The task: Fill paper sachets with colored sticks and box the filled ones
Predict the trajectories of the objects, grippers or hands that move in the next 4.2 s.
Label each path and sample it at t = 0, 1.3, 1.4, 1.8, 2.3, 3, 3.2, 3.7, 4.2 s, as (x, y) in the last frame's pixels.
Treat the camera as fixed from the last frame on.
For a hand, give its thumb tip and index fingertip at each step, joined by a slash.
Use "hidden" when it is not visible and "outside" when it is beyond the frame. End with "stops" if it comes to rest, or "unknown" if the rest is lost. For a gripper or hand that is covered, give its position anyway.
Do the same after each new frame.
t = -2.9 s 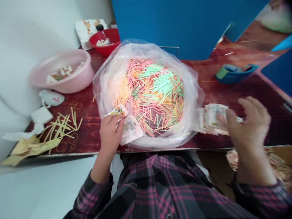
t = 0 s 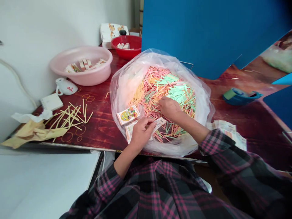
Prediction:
printed paper sachet: (158, 125) (166, 123) (164, 123) (165, 125) (166, 126) (167, 125) (169, 126) (169, 120) (170, 118)
small bunch of colored sticks: (159, 108) (188, 110) (188, 111) (182, 113) (177, 114) (176, 114) (177, 113) (175, 111) hidden
left hand: (155, 123)/(155, 124) (161, 120)/(160, 122) (160, 120)/(160, 121) (162, 121)/(161, 122) (164, 121)/(163, 123) (167, 120)/(163, 124) (168, 119)/(164, 124) (167, 115)/(165, 118) (167, 118)/(164, 115)
right hand: (160, 105)/(160, 107) (188, 107)/(179, 107) (189, 108)/(181, 108) (179, 113)/(171, 111) (173, 113)/(167, 112) (172, 113)/(167, 114) (171, 115)/(169, 109) (175, 114)/(172, 105) (172, 116)/(171, 114)

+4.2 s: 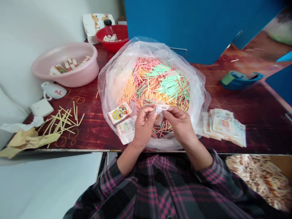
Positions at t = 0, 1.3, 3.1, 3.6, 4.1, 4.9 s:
printed paper sachet: (160, 113) (176, 117) (219, 114) (217, 115) hidden hidden
thick stack of filled sachets: (224, 125) (224, 125) (212, 119) (213, 120) (220, 121) (216, 126)
left hand: (157, 113)/(154, 110) (176, 124)/(172, 116) (207, 115)/(209, 114) (208, 118)/(208, 121) (217, 127)/(215, 119) (223, 135)/(217, 124)
right hand: (162, 110)/(161, 109) (181, 120)/(178, 123) (221, 116)/(223, 113) (219, 117)/(223, 115) (216, 126)/(226, 112) (231, 131)/(222, 128)

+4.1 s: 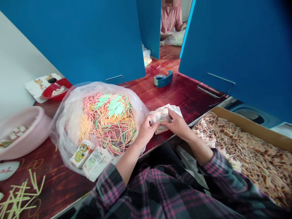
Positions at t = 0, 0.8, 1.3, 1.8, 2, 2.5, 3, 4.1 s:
thick stack of filled sachets: (161, 117) (159, 122) (160, 123) (162, 129) (163, 130) (165, 130) stops
printed paper sachet: hidden hidden (190, 105) (188, 104) (188, 104) (189, 108) (174, 113) hidden
left hand: (160, 122)/(157, 117) (165, 126)/(161, 119) (163, 128)/(159, 120) (166, 134)/(161, 124) stops
right hand: (159, 122)/(162, 108) (164, 121)/(162, 121) (179, 112)/(175, 110) (171, 128)/(166, 126) (185, 112)/(182, 110) (191, 106)/(191, 107) (174, 114)/(176, 108) (166, 125)/(170, 122)

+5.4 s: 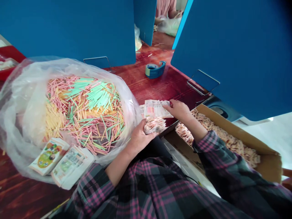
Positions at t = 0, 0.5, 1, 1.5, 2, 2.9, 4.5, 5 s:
thick stack of filled sachets: (155, 125) (155, 124) (154, 124) (158, 131) (159, 133) (159, 128) (171, 101) (176, 89)
small bunch of filled sachets: (159, 109) (157, 110) (171, 99) (158, 118) (158, 117) hidden hidden hidden
left hand: (158, 133)/(153, 122) (159, 132)/(153, 123) (158, 133)/(154, 122) (160, 136)/(158, 126) (158, 138)/(157, 127) (160, 140)/(151, 114) (171, 114)/(171, 98) (178, 103)/(175, 91)
right hand: (164, 105)/(169, 104) (156, 109)/(158, 108) (176, 98)/(178, 98) (163, 120)/(163, 118) (170, 106)/(158, 112) (161, 114)/(155, 123) (170, 109)/(166, 92) (172, 98)/(170, 82)

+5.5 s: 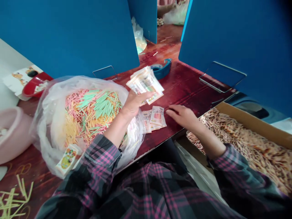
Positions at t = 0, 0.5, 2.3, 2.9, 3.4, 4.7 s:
thick stack of filled sachets: (146, 85) (129, 108) (124, 111) (135, 116) (156, 135) (153, 125)
few loose filled sachets: (154, 119) (150, 122) (163, 112) (175, 102) (160, 112) (168, 106)
left hand: (157, 94)/(152, 81) (137, 112)/(135, 101) (132, 116)/(130, 104) (146, 127)/(143, 110) (157, 147)/(156, 126) (163, 138)/(160, 121)
right hand: (166, 109)/(167, 105) (156, 116)/(160, 114) (163, 112)/(167, 106) (171, 102)/(176, 96) (153, 122)/(156, 117) (163, 113)/(152, 115)

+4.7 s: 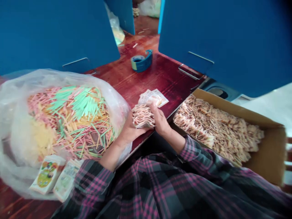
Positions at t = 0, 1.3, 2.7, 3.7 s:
thick stack of filled sachets: (143, 116) (181, 126) (226, 146) (218, 147)
left hand: (154, 127)/(149, 112) (180, 139)/(175, 111) (190, 131)/(185, 124) (184, 129)/(180, 125)
right hand: (151, 102)/(140, 107) (183, 145)/(177, 112) (232, 155)/(221, 142) (221, 151)/(207, 140)

